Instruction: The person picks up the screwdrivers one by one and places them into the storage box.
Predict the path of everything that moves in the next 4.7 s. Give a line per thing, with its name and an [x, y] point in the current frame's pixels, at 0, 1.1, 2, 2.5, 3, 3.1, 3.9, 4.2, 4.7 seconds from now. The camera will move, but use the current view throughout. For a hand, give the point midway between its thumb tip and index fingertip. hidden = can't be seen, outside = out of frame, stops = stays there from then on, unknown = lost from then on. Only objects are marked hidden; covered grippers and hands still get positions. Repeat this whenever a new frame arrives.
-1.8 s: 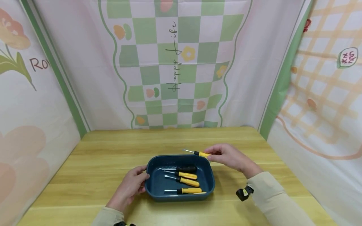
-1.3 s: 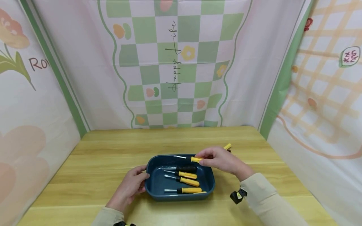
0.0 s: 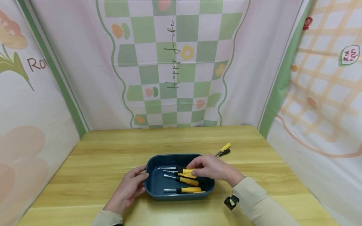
yellow screwdriver with black collar: [181, 171] [180, 180] stops
right hand: [197, 171] [194, 179] [194, 179] [194, 179] [194, 175] [194, 173] [200, 160] [204, 157] [210, 150]

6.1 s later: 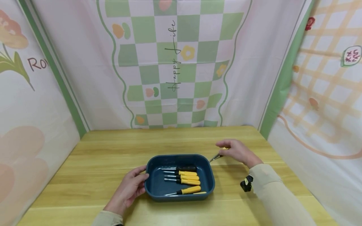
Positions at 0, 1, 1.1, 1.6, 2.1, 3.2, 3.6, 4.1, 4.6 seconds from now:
small black screwdriver: [218, 156] [218, 156] [218, 156] [223, 152] [224, 154] [225, 158] [225, 160] [226, 159] [224, 156]
right hand: [225, 148] [231, 151] [231, 151] [230, 153] [231, 154] [233, 160] [233, 162] [233, 162] [231, 159]

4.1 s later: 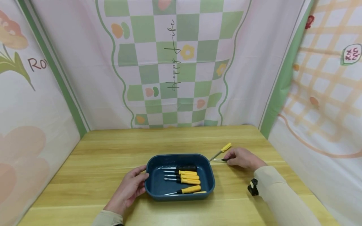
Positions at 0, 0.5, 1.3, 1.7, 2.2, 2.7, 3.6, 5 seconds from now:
small black screwdriver: [224, 159] [222, 157] [217, 153] [212, 152] [207, 154] [200, 156] [191, 164] [184, 178]
right hand: [234, 162] [231, 159] [226, 154] [222, 153] [217, 155] [211, 158] [202, 165] [193, 179]

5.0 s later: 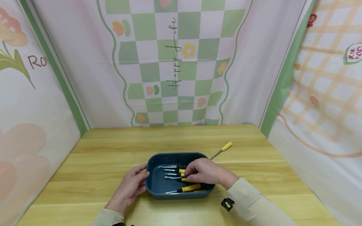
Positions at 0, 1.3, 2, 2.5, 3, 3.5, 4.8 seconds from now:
right hand: [194, 178] [195, 178] [193, 176] [196, 165] [203, 155] [209, 150] [227, 143]

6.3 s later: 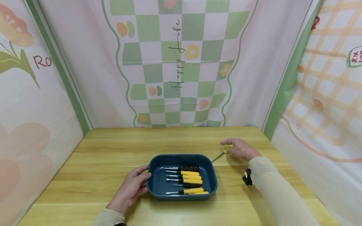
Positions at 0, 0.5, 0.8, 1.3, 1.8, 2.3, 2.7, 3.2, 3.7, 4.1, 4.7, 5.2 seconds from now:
long thin all-yellow-handled screwdriver: [224, 151] [225, 150] [226, 149] [227, 148] [229, 149] [228, 150] [228, 150] [228, 152] [228, 151] [229, 148] [228, 145] [224, 147]
right hand: [232, 148] [232, 148] [232, 149] [233, 151] [233, 152] [234, 153] [234, 154] [234, 155] [232, 155] [231, 152] [227, 149] [223, 149]

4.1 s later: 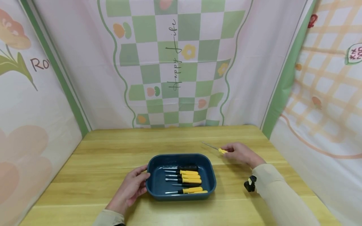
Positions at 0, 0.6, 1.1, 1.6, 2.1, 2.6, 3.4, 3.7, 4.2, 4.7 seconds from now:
long thin all-yellow-handled screwdriver: [219, 150] [214, 147] [209, 148] [202, 152] [197, 156] [192, 162] [187, 174] [185, 177] [185, 182] [184, 184]
right hand: [230, 153] [225, 149] [221, 149] [214, 153] [209, 158] [205, 163] [199, 174] [198, 178] [197, 181] [197, 183]

